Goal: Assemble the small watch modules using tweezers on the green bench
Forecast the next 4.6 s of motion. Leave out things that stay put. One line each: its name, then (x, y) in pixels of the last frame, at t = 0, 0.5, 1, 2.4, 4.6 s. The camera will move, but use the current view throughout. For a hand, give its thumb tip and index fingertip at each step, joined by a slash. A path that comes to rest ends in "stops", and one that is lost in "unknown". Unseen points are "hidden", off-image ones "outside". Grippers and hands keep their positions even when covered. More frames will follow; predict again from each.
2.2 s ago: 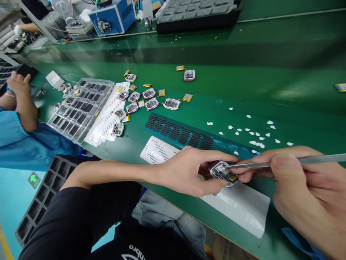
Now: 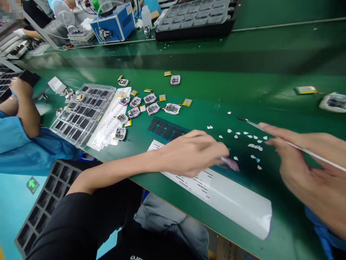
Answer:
metal tweezers: (292, 144) hidden hidden (239, 188) hidden
pink watch module with battery: (229, 163) (203, 125) (208, 128) (207, 141) (176, 77)
left hand: (224, 161)/(221, 162) (207, 122)/(209, 131) (220, 132)/(202, 130) (234, 148)/(194, 142) (176, 81)/(177, 72)

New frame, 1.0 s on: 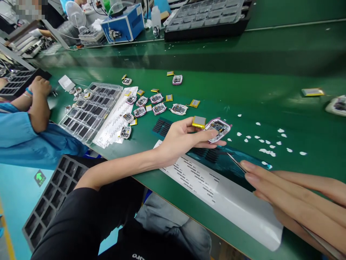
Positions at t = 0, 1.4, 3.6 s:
pink watch module with battery: (217, 130) (217, 143) (185, 77)
left hand: (230, 134)/(210, 131) (245, 151)/(201, 143) (184, 81)/(186, 72)

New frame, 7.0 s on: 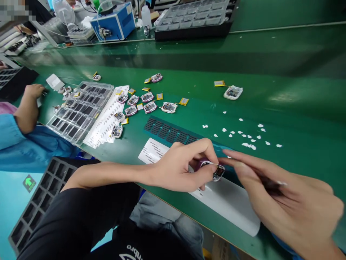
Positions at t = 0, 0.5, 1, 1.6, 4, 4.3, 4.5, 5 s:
metal tweezers: (270, 185) (256, 166) (264, 170) (227, 173) hidden (270, 156) (262, 160) (256, 155)
pink watch module with battery: (213, 170) (213, 171) (209, 161) (210, 160) (220, 180) (197, 124) (204, 137) (206, 147)
left hand: (216, 172)/(211, 165) (229, 183)/(216, 168) (213, 153)/(208, 152) (215, 154)/(211, 153) (218, 174)/(231, 170) (199, 121)/(206, 119) (207, 132)/(208, 132) (207, 146)/(197, 149)
right hand: (234, 164)/(224, 148) (215, 165)/(216, 171) (254, 155)/(234, 180) (218, 170)/(210, 190) unknown

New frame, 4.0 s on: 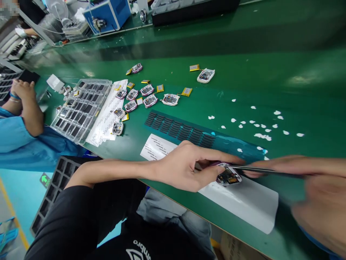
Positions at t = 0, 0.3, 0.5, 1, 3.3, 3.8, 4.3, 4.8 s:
metal tweezers: hidden (291, 148) (280, 153) (272, 147) hidden (250, 205) (256, 197) (270, 196)
pink watch module with battery: (228, 176) hidden (212, 132) (214, 143) (199, 131) (203, 134) (200, 131) hidden
left hand: (226, 169)/(241, 164) (203, 112)/(211, 108) (212, 124)/(214, 123) (213, 139)/(202, 143) (230, 131)/(198, 128) (224, 133)/(200, 131) (226, 134)/(205, 129) (200, 100)/(192, 100)

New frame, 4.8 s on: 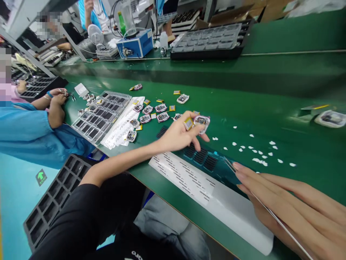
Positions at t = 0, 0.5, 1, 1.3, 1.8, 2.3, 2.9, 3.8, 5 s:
metal tweezers: (262, 206) (268, 210) (268, 208) (299, 215) (260, 203) (260, 203) (259, 202) (252, 206) hidden
pink watch module with battery: (201, 123) (159, 90) (138, 87) stops
white watch module with battery: (183, 98) (183, 98) (176, 96) (241, 134) (230, 170) (225, 169) (223, 170) (220, 175) (220, 173)
left hand: (208, 123)/(201, 122) (166, 89)/(162, 82) (178, 99)/(179, 94) (224, 119)/(224, 114) (237, 172)/(228, 163) (227, 171)/(241, 172) (231, 168)/(233, 169) (228, 176)/(227, 177) (224, 170)/(221, 165)
right hand: (251, 199)/(236, 180) (246, 180)/(248, 177) (247, 180)/(247, 176) (275, 177)/(250, 163) (240, 170)/(243, 172) unknown

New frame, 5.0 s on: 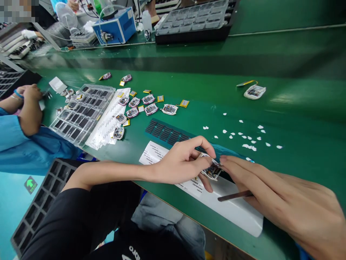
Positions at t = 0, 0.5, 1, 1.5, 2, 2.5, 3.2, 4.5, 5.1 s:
metal tweezers: hidden (243, 195) (245, 192) (265, 164) hidden hidden (235, 200) (242, 164) (239, 160)
white watch module with battery: (211, 168) (212, 165) (215, 165) (214, 165) (210, 161) (209, 162) (207, 165) (209, 153) (210, 153)
left hand: (215, 162)/(211, 157) (211, 166)/(214, 163) (208, 164)/(216, 163) (210, 165)/(216, 164) (208, 165)/(214, 154) (210, 165)/(213, 159) (214, 166)/(208, 163) (221, 148)/(205, 146) (226, 148)/(205, 146)

